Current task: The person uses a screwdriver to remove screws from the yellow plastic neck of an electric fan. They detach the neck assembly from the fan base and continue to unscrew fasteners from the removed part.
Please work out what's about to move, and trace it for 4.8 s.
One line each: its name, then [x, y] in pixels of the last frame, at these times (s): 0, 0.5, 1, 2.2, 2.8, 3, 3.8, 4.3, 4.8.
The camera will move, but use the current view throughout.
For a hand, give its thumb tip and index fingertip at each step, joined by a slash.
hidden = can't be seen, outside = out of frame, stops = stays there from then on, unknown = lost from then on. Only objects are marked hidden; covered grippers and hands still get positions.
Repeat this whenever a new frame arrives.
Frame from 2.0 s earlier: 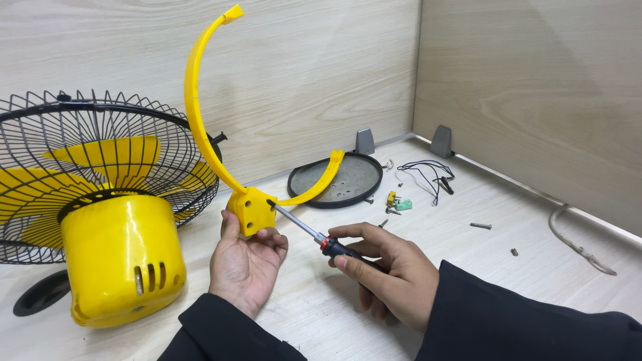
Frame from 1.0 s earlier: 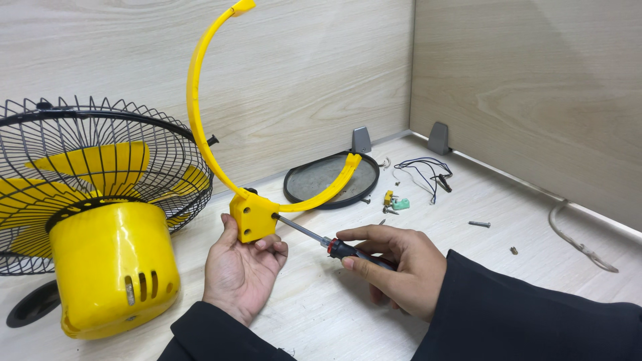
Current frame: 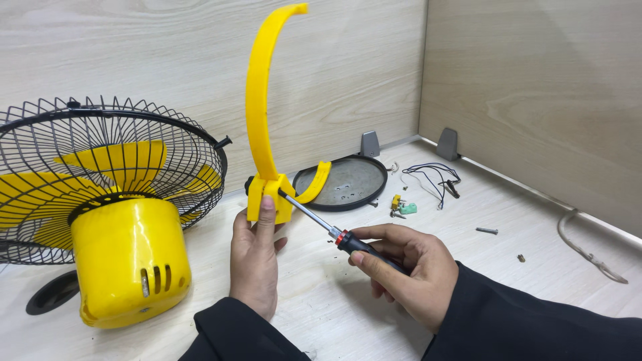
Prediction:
yellow forked plastic fan neck: [269, 189] [274, 196] [276, 200] [273, 203] [280, 201] stops
black and red screwdriver: [347, 241] [346, 242] [354, 239] [351, 241] [352, 234] [358, 231] [358, 231] [355, 227] [363, 236]
left hand: [265, 201]/[275, 208] [285, 219]/[256, 204] [286, 220]/[259, 205] [284, 221]/[256, 207] [291, 223]/[264, 202] [291, 221]/[262, 203] [288, 219]/[261, 204] [291, 220]/[255, 206] [291, 223]/[258, 201]
right hand: [351, 254]/[348, 235] [361, 267]/[346, 233] [386, 234]/[356, 242] [370, 248]/[361, 235] [377, 227]/[358, 225] [386, 226]/[368, 224] [385, 239]/[370, 227] [384, 253]/[354, 221] [376, 246]/[379, 246]

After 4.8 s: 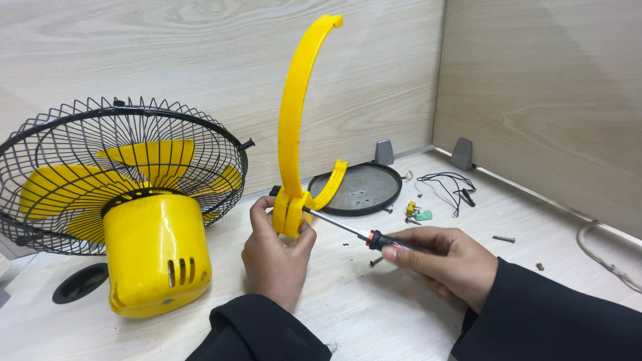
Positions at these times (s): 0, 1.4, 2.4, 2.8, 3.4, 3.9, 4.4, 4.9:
yellow forked plastic fan neck: [293, 202] [294, 207] [297, 211] [296, 209] [330, 223] [333, 228] [328, 226] [319, 221]
black and red screwdriver: [376, 240] [377, 240] [368, 261] [374, 255] [382, 267] [385, 268] [388, 256] [384, 249]
left hand: [306, 225]/[274, 204] [307, 224]/[277, 211] [306, 228]/[279, 211] [312, 224]/[281, 212] [325, 237]/[316, 201] [346, 244]/[310, 204] [343, 241]/[307, 197] [333, 232]/[297, 202]
right hand: [389, 249]/[391, 251] [403, 265]/[379, 225] [385, 287]/[368, 245] [395, 293]/[381, 244] [399, 296]/[382, 248] [399, 295]/[384, 249] [405, 288]/[388, 245] [402, 280]/[388, 231]

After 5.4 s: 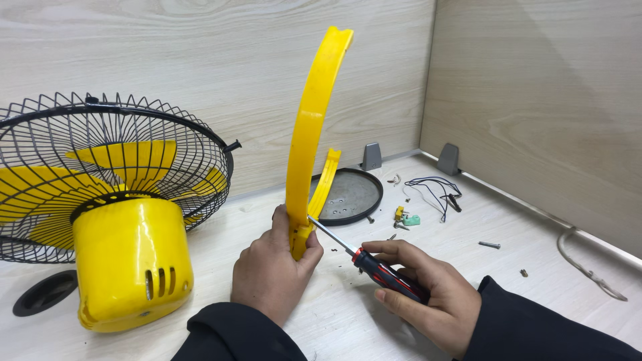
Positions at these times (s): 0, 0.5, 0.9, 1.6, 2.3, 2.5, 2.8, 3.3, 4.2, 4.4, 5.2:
yellow forked plastic fan neck: [300, 227] [302, 226] [292, 223] [282, 220] [281, 222] [282, 222] [283, 222] [279, 225] [280, 225] [278, 224] [285, 223]
black and red screwdriver: [367, 263] [373, 259] [377, 256] [363, 211] [359, 267] [353, 270] [357, 266] [361, 269] [365, 251] [360, 261] [366, 258]
left hand: [313, 239]/[290, 214] [319, 244]/[287, 217] [308, 232]/[277, 216] [300, 229]/[269, 209] [297, 232]/[260, 219] [298, 232]/[261, 222] [295, 236]/[259, 225] [293, 244]/[258, 227] [296, 246]/[259, 229] [291, 246]/[255, 229] [297, 243]/[261, 226]
right hand: [380, 295]/[364, 250] [380, 291]/[371, 247] [384, 274]/[375, 243] [355, 224]/[359, 213] [372, 287]/[359, 261] [372, 291]/[356, 263] [378, 275]/[359, 260] [393, 262]/[382, 288] [408, 227]/[384, 236] [399, 248]/[370, 275] [389, 227]/[391, 272]

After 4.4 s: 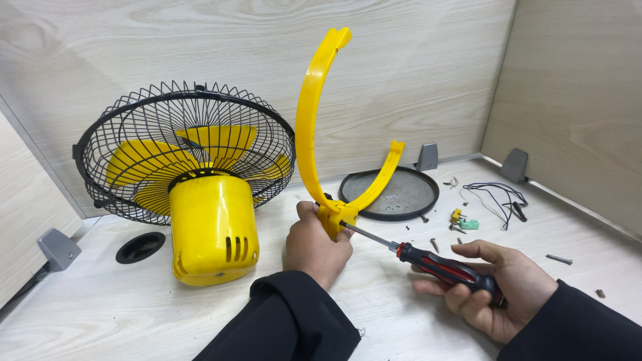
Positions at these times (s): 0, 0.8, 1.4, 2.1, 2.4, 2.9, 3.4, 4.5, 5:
black and red screwdriver: [415, 256] [426, 251] [412, 268] [412, 255] [402, 259] [405, 253] [411, 255] [422, 251] [411, 254]
right hand: [458, 247]/[424, 271] [452, 222]/[452, 268] [442, 256]/[433, 290] [442, 248]/[426, 250] [413, 285]/[407, 251] [430, 243]/[417, 266] [467, 241]/[425, 261] [447, 233]/[439, 268] [431, 280]/[412, 242]

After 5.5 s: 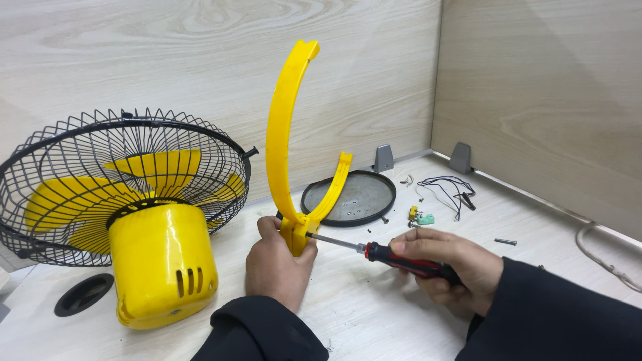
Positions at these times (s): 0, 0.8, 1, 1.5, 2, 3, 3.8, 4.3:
black and red screwdriver: [380, 254] [373, 258] [373, 261] [370, 262] [371, 256] [370, 260] [365, 261] [361, 260]
right hand: [404, 238]/[383, 237] [397, 263]/[383, 262] [397, 288]/[377, 252] [386, 256]/[371, 266] [395, 282]/[370, 243] [390, 286]/[374, 245] [379, 293]/[368, 250] [372, 276]/[366, 266]

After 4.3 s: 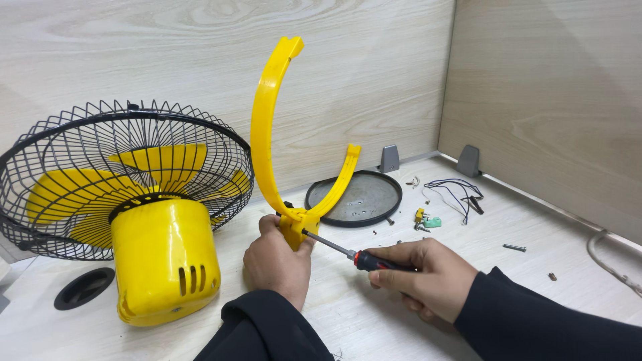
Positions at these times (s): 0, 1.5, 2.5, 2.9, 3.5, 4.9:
right hand: [377, 278]/[371, 267] [390, 290]/[369, 250] [380, 278]/[371, 243] [380, 242]/[382, 265] [377, 278]/[366, 248] [375, 247]/[376, 267]

